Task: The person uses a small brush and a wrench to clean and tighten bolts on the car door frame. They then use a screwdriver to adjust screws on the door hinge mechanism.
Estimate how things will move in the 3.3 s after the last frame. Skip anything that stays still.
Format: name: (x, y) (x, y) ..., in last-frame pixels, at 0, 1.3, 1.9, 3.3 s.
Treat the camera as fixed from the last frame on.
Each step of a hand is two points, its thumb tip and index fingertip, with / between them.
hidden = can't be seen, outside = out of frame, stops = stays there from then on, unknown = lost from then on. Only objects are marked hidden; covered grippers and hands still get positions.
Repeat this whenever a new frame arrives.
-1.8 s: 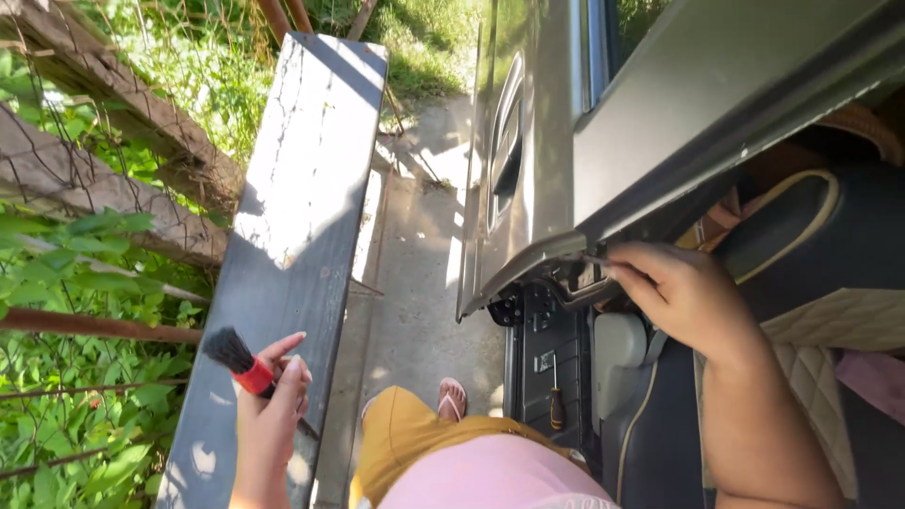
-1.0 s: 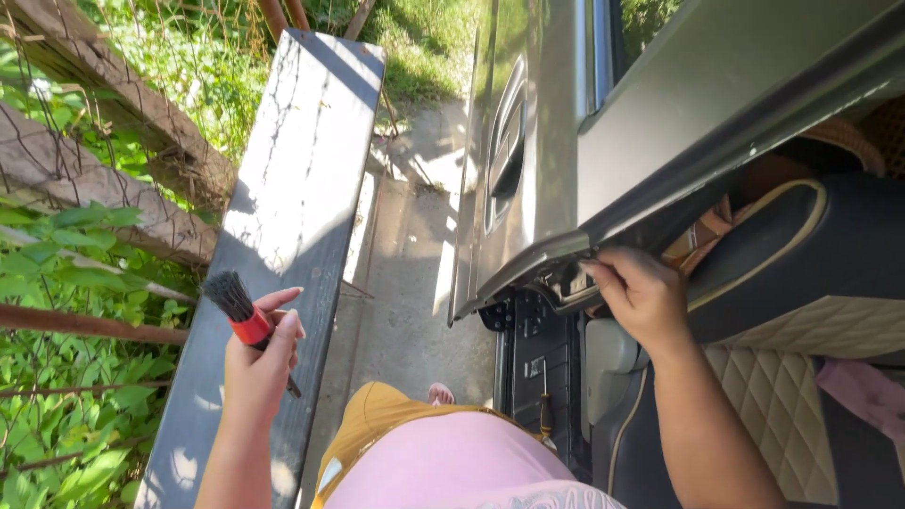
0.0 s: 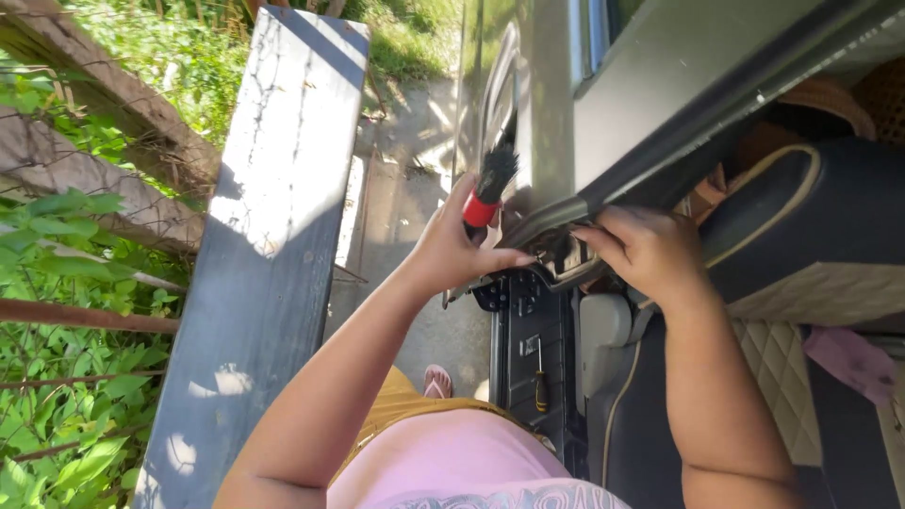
black brush with red collar: (481, 209) (335, 380) (439, 330) (436, 309)
small silver wrench: hidden (528, 309) (521, 345) (554, 344)
left hand: (534, 264)/(496, 199) (324, 392)/(344, 371) (457, 341)/(441, 293) (459, 298)/(440, 270)
right hand: (578, 226)/(605, 231) (549, 324)/(547, 312) (521, 353)/(524, 352) (551, 352)/(554, 344)

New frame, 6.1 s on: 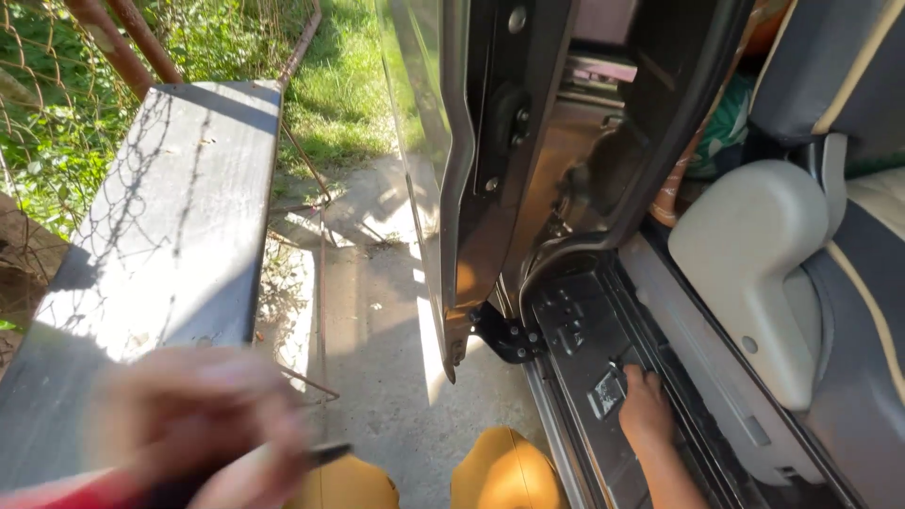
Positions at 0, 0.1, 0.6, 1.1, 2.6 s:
black brush with red collar: (156, 488) (310, 397) (503, 398) (606, 341) (631, 334)
left hand: (323, 418)/(303, 371) (396, 399)/(376, 344) (538, 400)/(533, 362) (506, 337)/(456, 279) (529, 145)/(492, 108)
right hand: (641, 400)/(626, 372) (641, 398)/(628, 376) (568, 435)/(578, 376) (634, 386)/(635, 356) (670, 440)/(680, 398)

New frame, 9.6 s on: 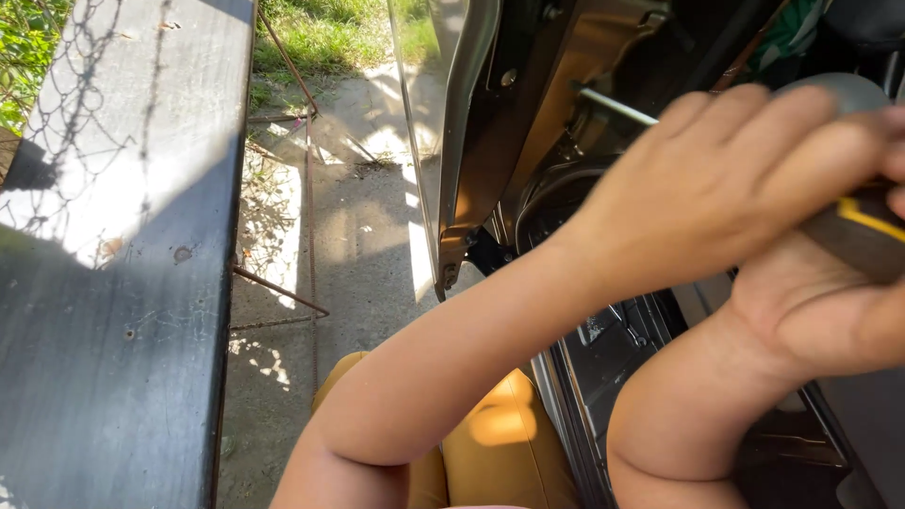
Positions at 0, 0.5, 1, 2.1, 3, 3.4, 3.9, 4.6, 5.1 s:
black and yellow screwdriver: (764, 173) (652, 208) (655, 206) (635, 195) (637, 193) (626, 197) (597, 218) (615, 205) (602, 296)
left hand: (814, 148)/(855, 130) (708, 183)/(687, 215) (720, 183)/(688, 212) (677, 175)/(680, 187) (690, 157)/(683, 189) (653, 218)/(668, 199) (642, 208)/(619, 226) (666, 204)/(653, 207) (476, 253)/(385, 185)

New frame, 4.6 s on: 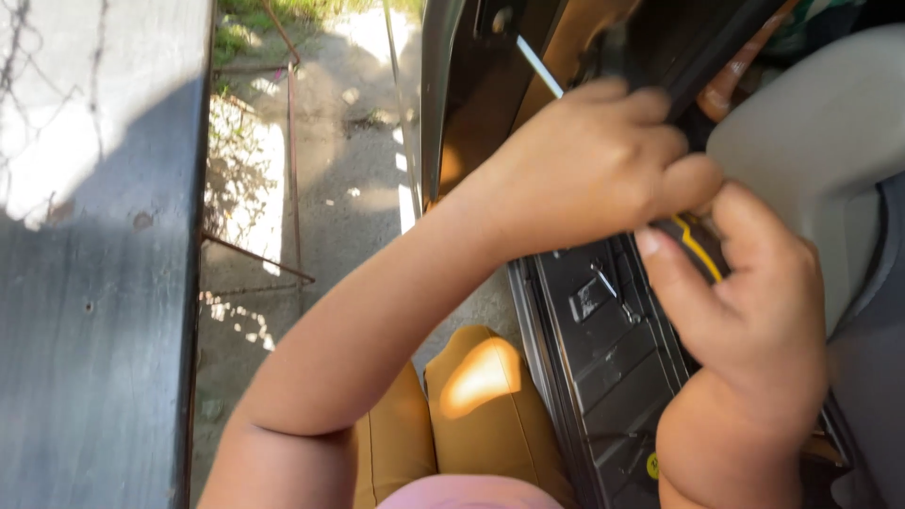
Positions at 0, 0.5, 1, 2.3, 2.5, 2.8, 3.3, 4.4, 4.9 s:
black and yellow screwdriver: (629, 170) (602, 270) (532, 322) (468, 311) stops
left hand: (692, 170)/(676, 173) (465, 219)/(359, 138) (454, 230)/(409, 158) (422, 262)/(413, 200) (422, 262)/(413, 201) (423, 264)/(411, 203) (420, 265)/(414, 207) (465, 269)/(481, 279) (462, 270)/(478, 282)
right hand: (651, 237)/(671, 220) (603, 327)/(591, 294) (529, 343)/(533, 320) (472, 313)/(461, 327) (475, 310)/(463, 329) (474, 310)/(466, 323) (483, 303)/(469, 323) (474, 314)/(466, 311) (471, 311)/(463, 325)

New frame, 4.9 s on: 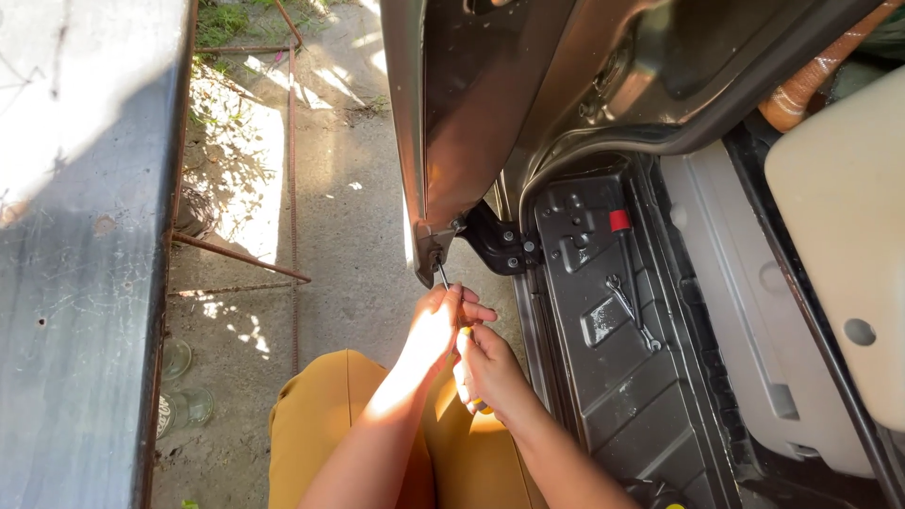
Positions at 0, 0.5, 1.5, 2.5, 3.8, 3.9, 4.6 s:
small silver wrench: (632, 314) (632, 314) (632, 314) (638, 320) (469, 247) (469, 248) (462, 240)
black and yellow screwdriver: (462, 329) (467, 324) (658, 378) hidden hidden hidden hidden
left hand: (456, 285)/(473, 298) (460, 284)/(479, 295) (434, 267)/(426, 287) (435, 282)/(436, 276) (432, 291)/(432, 259) (432, 291)/(431, 259) (444, 290)/(433, 259)
right hand: (463, 332)/(454, 348) (466, 331)/(458, 345) (645, 394)/(673, 373) (626, 357)/(653, 343) (489, 242)/(466, 236) (484, 243)/(463, 236) (466, 247)/(477, 229)

